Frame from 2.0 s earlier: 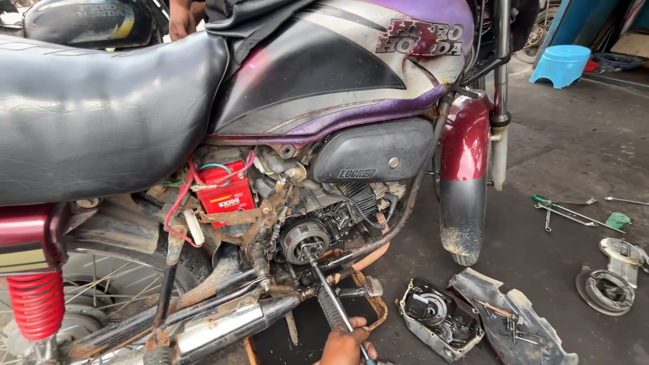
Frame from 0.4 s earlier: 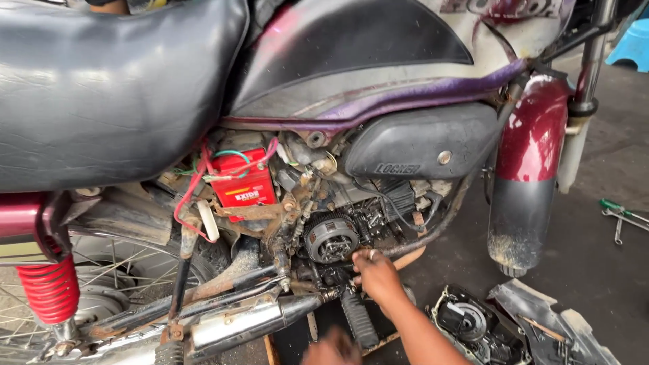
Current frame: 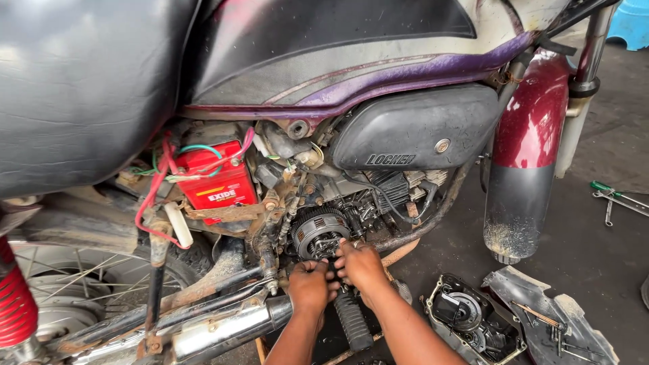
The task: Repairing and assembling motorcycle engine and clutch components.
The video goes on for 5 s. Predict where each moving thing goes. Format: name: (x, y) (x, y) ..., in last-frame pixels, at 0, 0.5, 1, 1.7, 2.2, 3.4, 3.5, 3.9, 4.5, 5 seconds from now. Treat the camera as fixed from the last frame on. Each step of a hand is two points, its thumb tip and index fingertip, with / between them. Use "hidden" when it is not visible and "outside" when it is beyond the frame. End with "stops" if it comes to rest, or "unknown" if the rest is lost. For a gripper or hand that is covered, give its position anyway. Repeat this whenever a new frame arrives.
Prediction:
right hand: (343, 242)/(340, 256) (334, 241)/(337, 252) (335, 244)/(332, 256) (335, 246)/(334, 251) (336, 245)/(338, 250) (336, 253)/(331, 263) stops

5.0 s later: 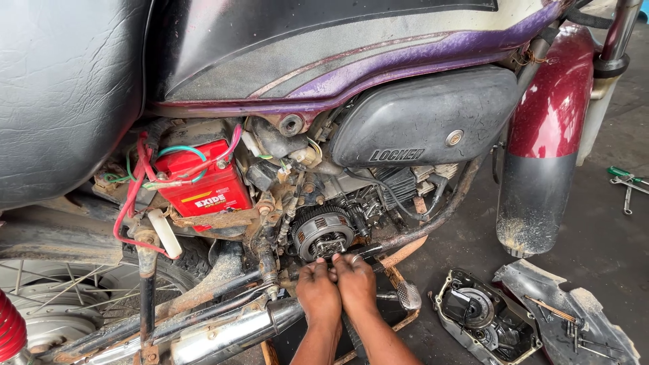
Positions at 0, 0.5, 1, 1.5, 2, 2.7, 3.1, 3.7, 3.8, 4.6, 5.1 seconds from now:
left hand: (321, 261)/(326, 268) (320, 260)/(329, 266) (318, 262)/(329, 267) (327, 265)/(322, 265) (326, 265)/(321, 262) (322, 262)/(327, 272) (324, 256)/(317, 268) (321, 247)/(328, 260) stops

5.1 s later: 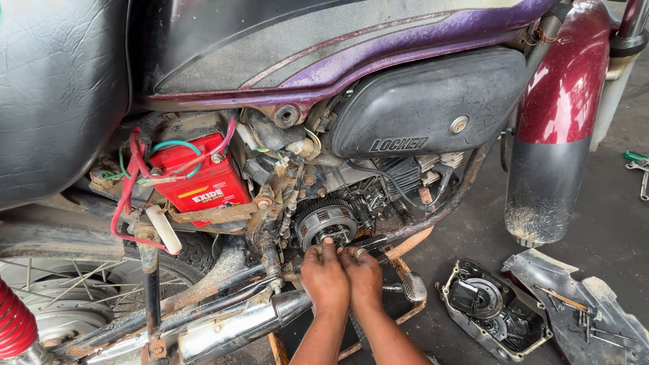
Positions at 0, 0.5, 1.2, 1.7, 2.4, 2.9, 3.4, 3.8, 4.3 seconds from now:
square clutch lifter plate with bearing: (334, 237) (334, 237) (334, 237) hidden hidden (337, 254) (334, 260) (359, 293) outside
left hand: (327, 239)/(336, 254) (325, 238)/(334, 256) (328, 243)/(336, 261) (334, 264)/(320, 252) (323, 276)/(323, 269) (324, 267)/(321, 258) (321, 265)/(316, 255) (346, 284)/(343, 283) outside
right hand: (342, 252)/(339, 257) (341, 251)/(338, 258) (343, 252)/(339, 258) (345, 257)/(348, 251) (348, 259)/(343, 253) (344, 261)/(345, 249) (346, 269)/(349, 265) (375, 293)/(374, 280) outside

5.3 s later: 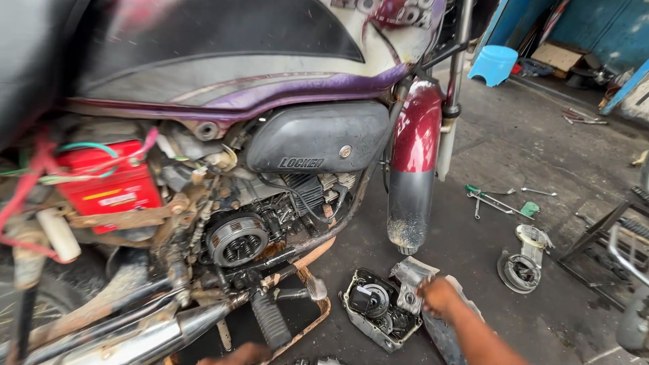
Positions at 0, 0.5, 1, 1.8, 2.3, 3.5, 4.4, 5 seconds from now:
square clutch lifter plate with bearing: (410, 298) (393, 313) hidden hidden hidden hidden hidden hidden
bunch of clutch springs: (241, 245) (241, 245) (241, 245) (241, 245) (241, 245) (242, 248) (248, 254) (277, 286)
right hand: (417, 291)/(419, 294) (403, 318)/(399, 314) (398, 278)/(405, 278) (259, 244)/(269, 241) (257, 235)/(261, 241) (246, 249)/(246, 252) (231, 254)/(235, 257) (279, 265)/(270, 266)

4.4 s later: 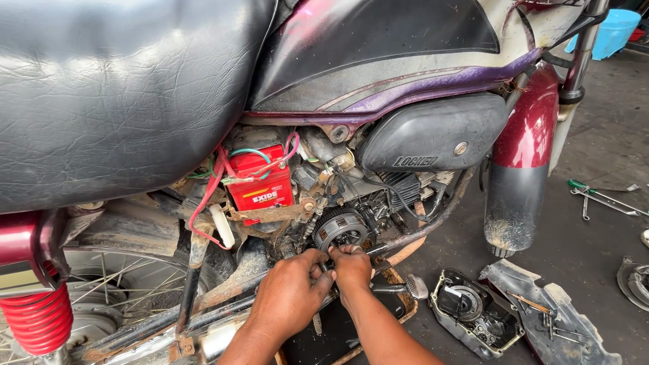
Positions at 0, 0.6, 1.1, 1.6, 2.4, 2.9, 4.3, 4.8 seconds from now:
bunch of clutch springs: (343, 247) (377, 280) (353, 249) (363, 255) (494, 306) (488, 312) hidden hidden
left hand: (332, 278)/(324, 260) (336, 280)/(327, 263) (337, 282)/(328, 266) (338, 283)/(327, 269) (345, 289)/(333, 271) (336, 312)/(325, 299) (344, 315)/(333, 286) (338, 322)/(326, 293)
right hand: (331, 247)/(334, 250) (383, 261)/(372, 261) (346, 255)/(356, 243) (353, 255)/(361, 253) (489, 292)/(486, 293) (481, 303)/(481, 304) unknown

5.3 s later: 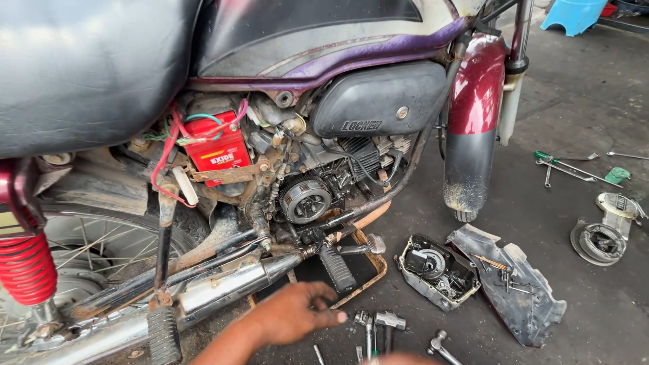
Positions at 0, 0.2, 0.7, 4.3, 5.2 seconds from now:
grey cloth rag: hidden (375, 313) (363, 334) hidden hidden
small sledge hammer: (389, 324) hidden hidden (457, 249) (459, 210)
steel chisel: (359, 354) hidden hidden (347, 240) (318, 206)
left hand: (345, 319)/(331, 299) (354, 297)/(360, 313) (362, 276)/(373, 264) (401, 255)/(397, 250) (357, 215)/(355, 214)
right hand: outside/(370, 349) (425, 290)/(412, 274) (376, 318)/(370, 310) (415, 268)/(417, 266) (430, 240)/(424, 248)

